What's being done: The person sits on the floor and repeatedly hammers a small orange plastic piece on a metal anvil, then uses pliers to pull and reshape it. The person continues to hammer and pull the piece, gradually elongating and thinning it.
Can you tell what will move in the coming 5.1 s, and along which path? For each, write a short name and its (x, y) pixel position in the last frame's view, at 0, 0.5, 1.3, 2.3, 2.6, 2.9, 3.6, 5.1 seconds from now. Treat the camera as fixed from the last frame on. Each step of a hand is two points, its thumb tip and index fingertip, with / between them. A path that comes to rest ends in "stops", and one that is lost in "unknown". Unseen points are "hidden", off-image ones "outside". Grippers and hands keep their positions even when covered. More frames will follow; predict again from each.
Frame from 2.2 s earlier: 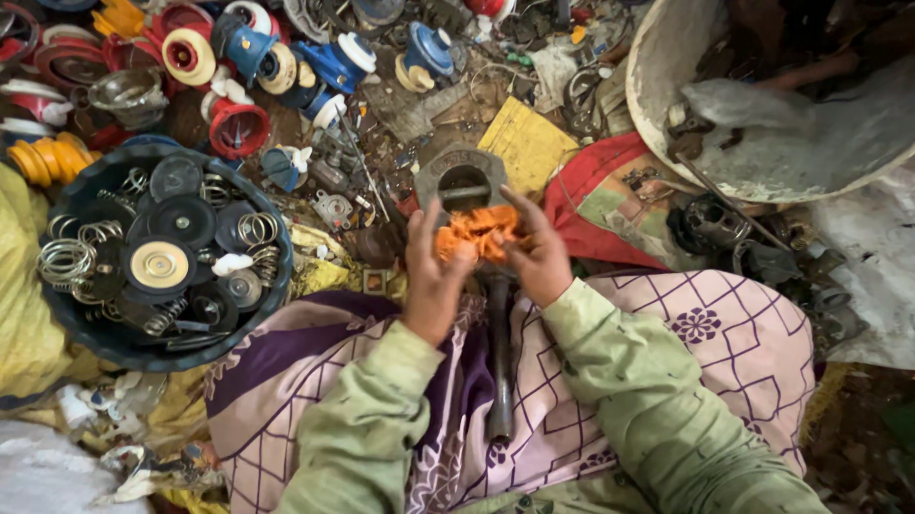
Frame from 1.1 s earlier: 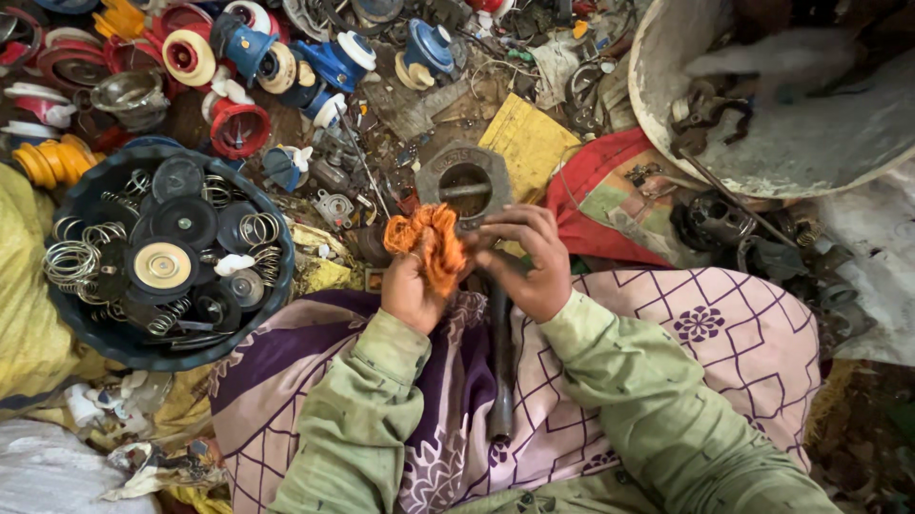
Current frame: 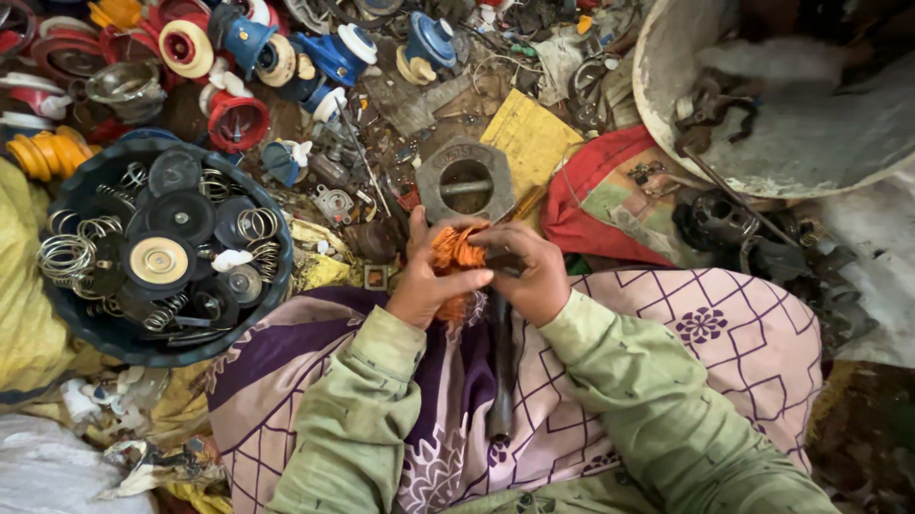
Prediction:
orange cloth rag: (456, 257) (435, 248) (454, 254) (460, 244) (460, 246) (456, 243) (429, 242) (461, 254)
left hand: (478, 277)/(471, 224) (459, 254)/(443, 229) (474, 252)/(468, 230) (469, 250)/(460, 241) (464, 250)/(459, 241) (462, 245)/(454, 240) (434, 218)/(440, 219) (476, 268)/(464, 233)
right hand: (484, 274)/(476, 242) (493, 247)/(493, 225) (496, 244)/(487, 233) (493, 249)/(497, 238) (499, 254)/(496, 248) (491, 256)/(490, 245) (516, 244)/(505, 224) (491, 257)/(490, 235)

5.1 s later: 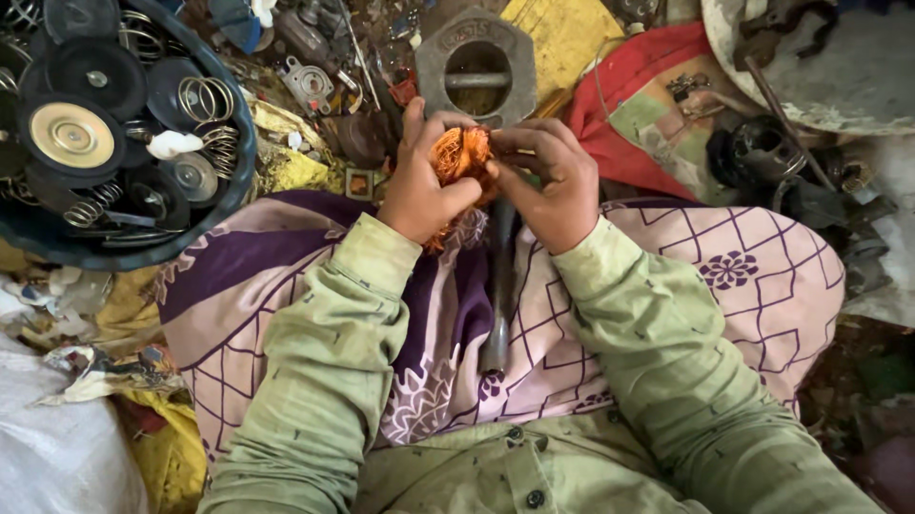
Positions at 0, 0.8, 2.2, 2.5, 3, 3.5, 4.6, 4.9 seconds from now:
orange cloth rag: (462, 160) (471, 164) (498, 159) (550, 152) (479, 161) (434, 201) (510, 150) (484, 161)
left hand: (476, 179)/(466, 135) (479, 170)/(471, 143) (453, 150)/(478, 132) (496, 159)/(483, 114) (548, 202)/(515, 129) (376, 111)/(420, 165) (560, 240)/(551, 156) (535, 209)/(503, 161)
right hand: (497, 167)/(499, 140) (527, 144)/(525, 123) (473, 172)/(498, 117) (583, 115)/(554, 122) (654, 131)/(500, 117) (515, 171)/(512, 122) (584, 105)/(495, 126) (595, 134)/(454, 162)

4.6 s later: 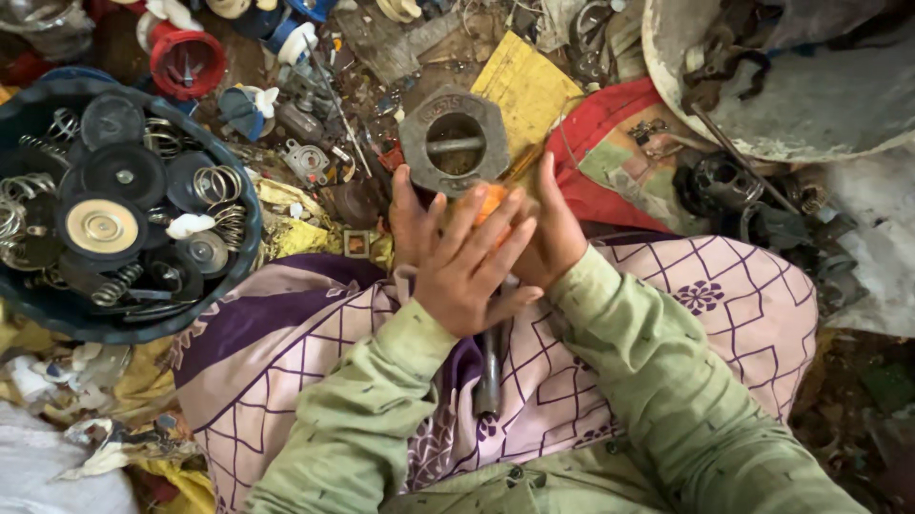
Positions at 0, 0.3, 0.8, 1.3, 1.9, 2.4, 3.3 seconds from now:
orange cloth rag: (489, 204) (467, 215) (437, 229) hidden hidden (411, 228) (516, 219)
left hand: (541, 282)/(524, 208) (515, 256)/(482, 215) (383, 176)/(431, 164) (449, 208)/(530, 234) (517, 246)/(483, 177) (379, 174)/(413, 218) (491, 238)/(471, 179)
right hand: (553, 158)/(475, 183) (566, 183)/(440, 219) (468, 259)/(471, 178) (499, 183)/(512, 206) (570, 160)/(456, 186) (507, 186)/(479, 185) (553, 152)/(503, 185)

